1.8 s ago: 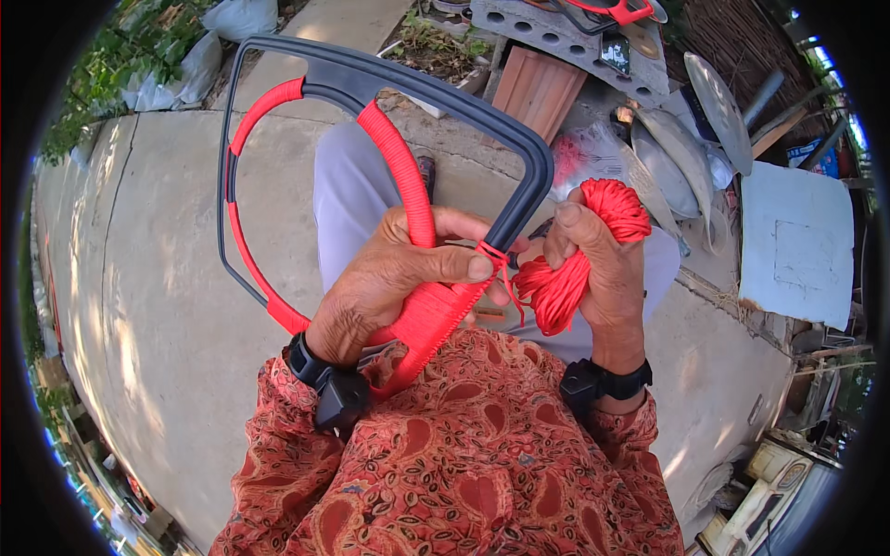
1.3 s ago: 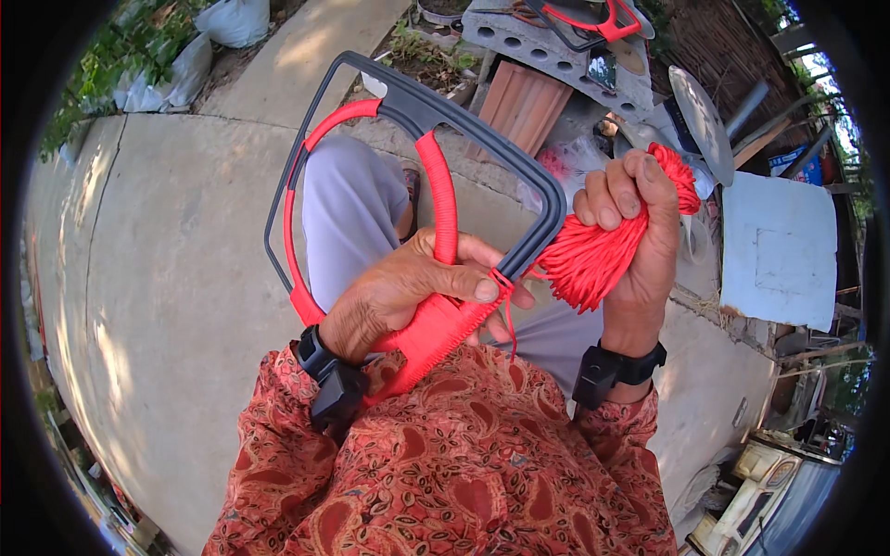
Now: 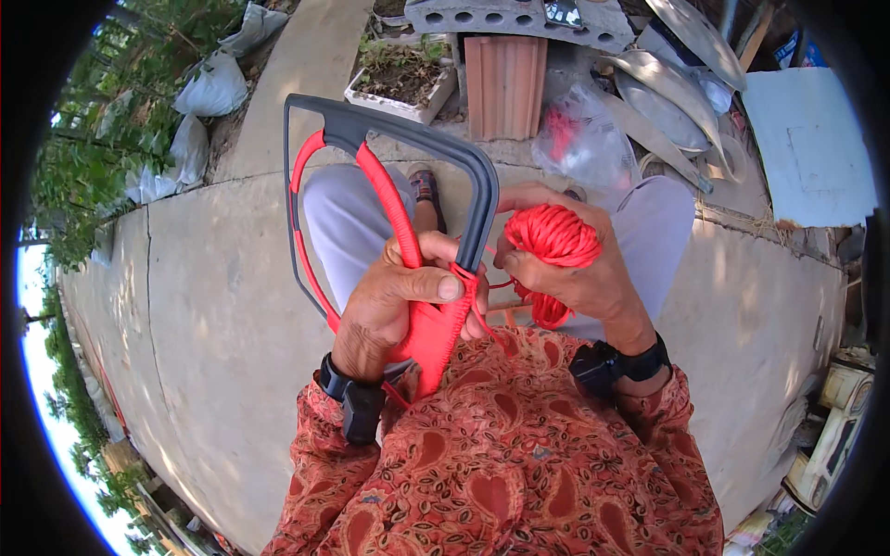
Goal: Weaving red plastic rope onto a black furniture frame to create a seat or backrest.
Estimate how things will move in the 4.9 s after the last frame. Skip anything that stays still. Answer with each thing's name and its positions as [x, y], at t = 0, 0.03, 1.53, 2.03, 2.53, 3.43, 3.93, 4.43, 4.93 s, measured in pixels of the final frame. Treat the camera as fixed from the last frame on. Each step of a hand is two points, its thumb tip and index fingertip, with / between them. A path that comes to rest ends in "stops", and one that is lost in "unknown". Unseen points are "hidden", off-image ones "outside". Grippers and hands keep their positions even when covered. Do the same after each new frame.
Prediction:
black frame partly wrapped in red rope: [391, 199] [391, 199] [434, 195] [426, 192] [422, 195] [372, 194] [386, 189] [383, 188] [361, 197]
bundle of red plastic rope: [551, 250] [541, 254] [537, 248] [559, 247] [544, 245] [516, 275] [518, 260] [586, 299] [531, 287]
left hand: [455, 288]/[469, 263] [455, 286]/[469, 262] [493, 247]/[502, 238] [487, 244]/[492, 235] [484, 242]/[489, 236] [403, 256]/[429, 232] [430, 251]/[448, 226] [445, 226]/[459, 206] [461, 254]/[463, 233]
right hand: [505, 260]/[496, 226] [501, 268]/[489, 237] [503, 256]/[513, 236] [527, 234]/[531, 225] [504, 247]/[513, 233] [486, 269]/[482, 272] [487, 244]/[479, 247] [556, 301]/[549, 297] [497, 285]/[492, 284]

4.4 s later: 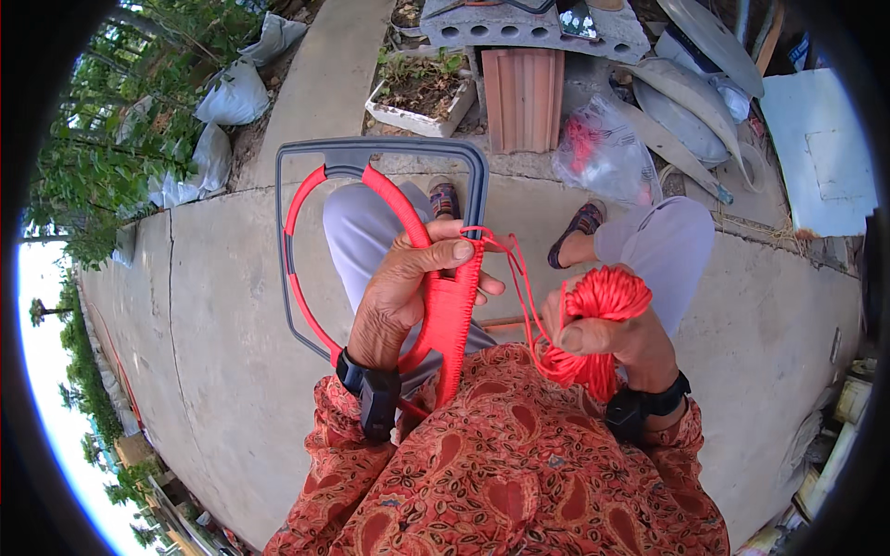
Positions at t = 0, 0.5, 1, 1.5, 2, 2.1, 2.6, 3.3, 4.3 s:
black frame partly wrapped in red rope: [400, 207] [379, 216] [378, 221] [391, 222] [397, 216] [394, 217] [392, 217] [394, 213] [402, 204]
bundle of red plastic rope: [595, 320] [541, 307] [548, 298] [547, 288] [545, 292] [537, 294] [534, 297] [584, 286] [542, 286]
left hand: [461, 245]/[475, 225] [475, 274]/[478, 252] [476, 278]/[478, 256] [488, 289]/[494, 243] [484, 291]/[489, 219] [480, 293]/[484, 215] [477, 290]/[487, 231] [463, 279]/[461, 241] [470, 251]/[467, 228]
right hand: [565, 321]/[560, 317] [508, 306]/[504, 303] [512, 286]/[514, 290] [507, 264]/[504, 259] [506, 270]/[510, 272] [502, 269]/[508, 279] [503, 265]/[506, 281] [546, 261]/[548, 256] [502, 273]/[508, 261]

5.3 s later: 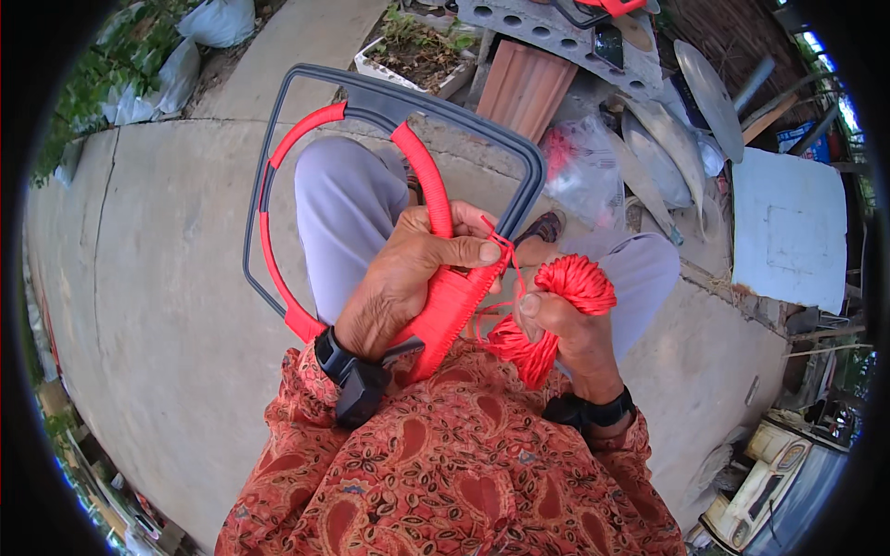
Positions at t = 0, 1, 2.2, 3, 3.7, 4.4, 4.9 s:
black frame partly wrapped in red rope: [428, 175] [429, 172] [443, 188] [412, 161] [439, 171] [500, 185] [499, 181]
bundle of red plastic rope: [559, 309] [570, 315] [568, 277] [736, 480] [724, 107] [709, 162] [624, 293]
left hand: [495, 251]/[489, 227] [488, 227]/[486, 213] [502, 268]/[494, 265] [470, 182]/[466, 192] [491, 215]/[492, 221] [504, 243]/[489, 180] [492, 241]/[491, 177]
right hand: [526, 298]/[533, 306] [539, 305]/[541, 303] [534, 265]/[537, 266] [822, 463]/[801, 448] [753, 50]/[740, 54] [694, 120]/[692, 128] [581, 291]/[583, 270]

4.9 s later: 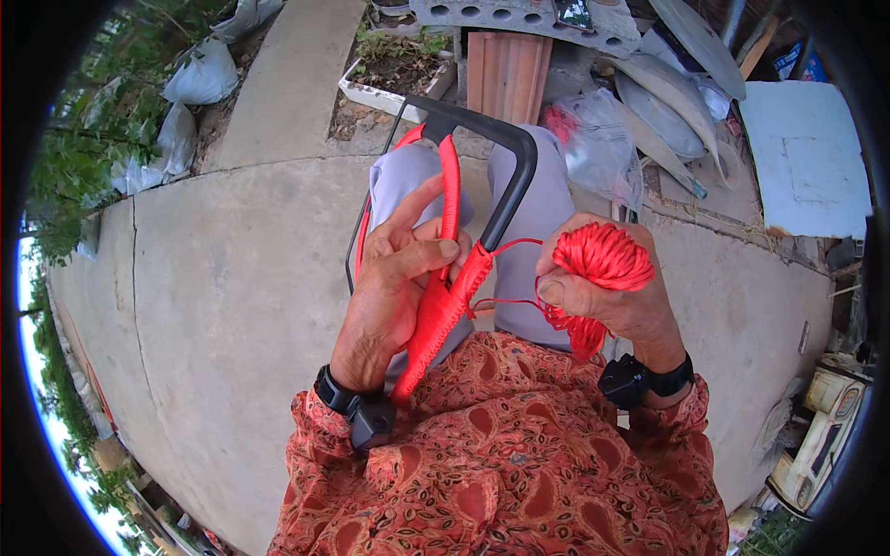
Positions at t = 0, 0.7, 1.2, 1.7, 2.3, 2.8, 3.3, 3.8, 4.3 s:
black frame partly wrapped in red rope: [451, 188] [467, 193] [484, 186] [487, 197] [436, 191] [417, 190] [393, 180] [406, 174] [459, 185]
bundle of red plastic rope: [595, 278] [556, 286] [582, 291] [784, 253] [635, 2] [651, 39] [674, 378] [634, 279] [562, 268]
left hand: [450, 249]/[449, 184] [476, 258]/[484, 210] [506, 263]/[516, 234] [516, 280]/[541, 260] [423, 243]/[444, 234] [391, 215]/[424, 216] [371, 191]/[412, 192] [401, 223]/[425, 203] [492, 257]/[499, 230]
right hand: [543, 286]/[548, 261] [517, 270]/[516, 268] [551, 287]/[553, 286] unknown

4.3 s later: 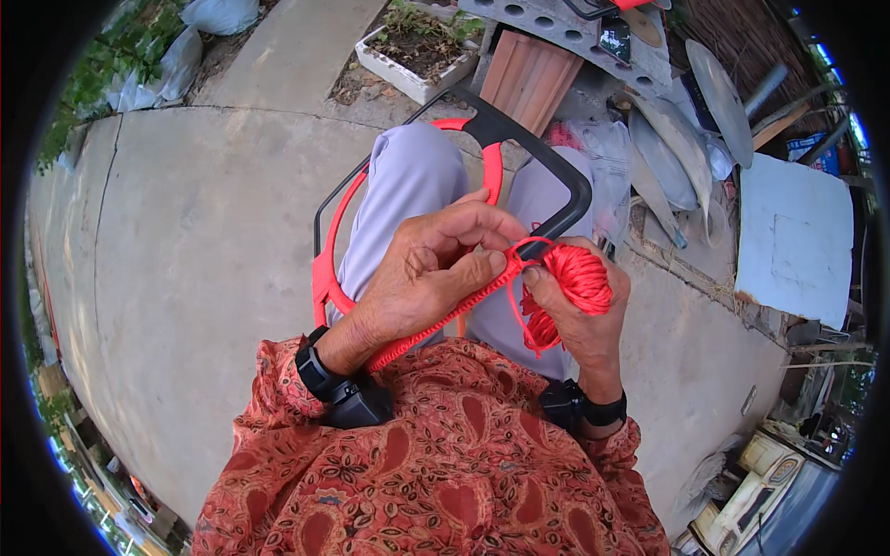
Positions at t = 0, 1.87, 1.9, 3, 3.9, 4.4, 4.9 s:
black frame partly wrapped in red rope: [492, 178] [416, 156] [416, 156] [421, 158] [430, 160] [434, 164] [432, 173]
bundle of red plastic rope: [569, 289] [470, 251] [469, 250] [493, 233] [489, 250] [480, 234] [514, 253]
left hand: [508, 263]/[520, 236] [399, 209]/[410, 185] [398, 208]/[409, 183] [418, 214]/[434, 188] [420, 208]/[435, 192] [423, 208]/[443, 191] [432, 208]/[445, 205]
right hand: [529, 273]/[543, 258] [428, 235]/[444, 209] [426, 234]/[443, 209] [457, 212]/[461, 202] [449, 234]/[460, 212] [477, 174]/[470, 191] [485, 216]/[483, 226]

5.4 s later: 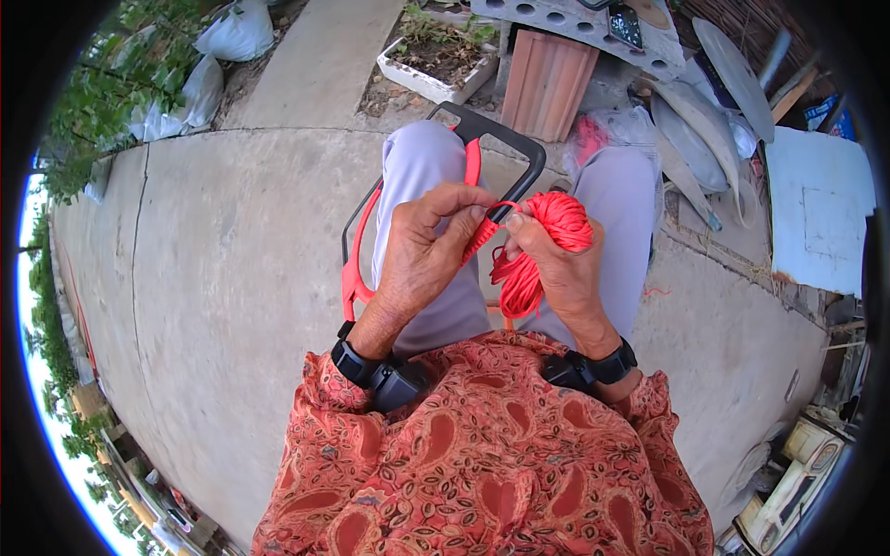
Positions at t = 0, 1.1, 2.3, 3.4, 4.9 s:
bundle of red plastic rope: [544, 249] [518, 249] [531, 277] [540, 245] [627, 270]
left hand: [478, 211]/[489, 202] [470, 216]/[479, 206] [487, 231]/[492, 219] [491, 225]/[492, 224] [482, 226]/[484, 218]
right hand: [514, 220]/[514, 221] [496, 221]/[493, 220] [521, 245]/[500, 231] [504, 234]/[507, 223] [616, 243]/[614, 237]

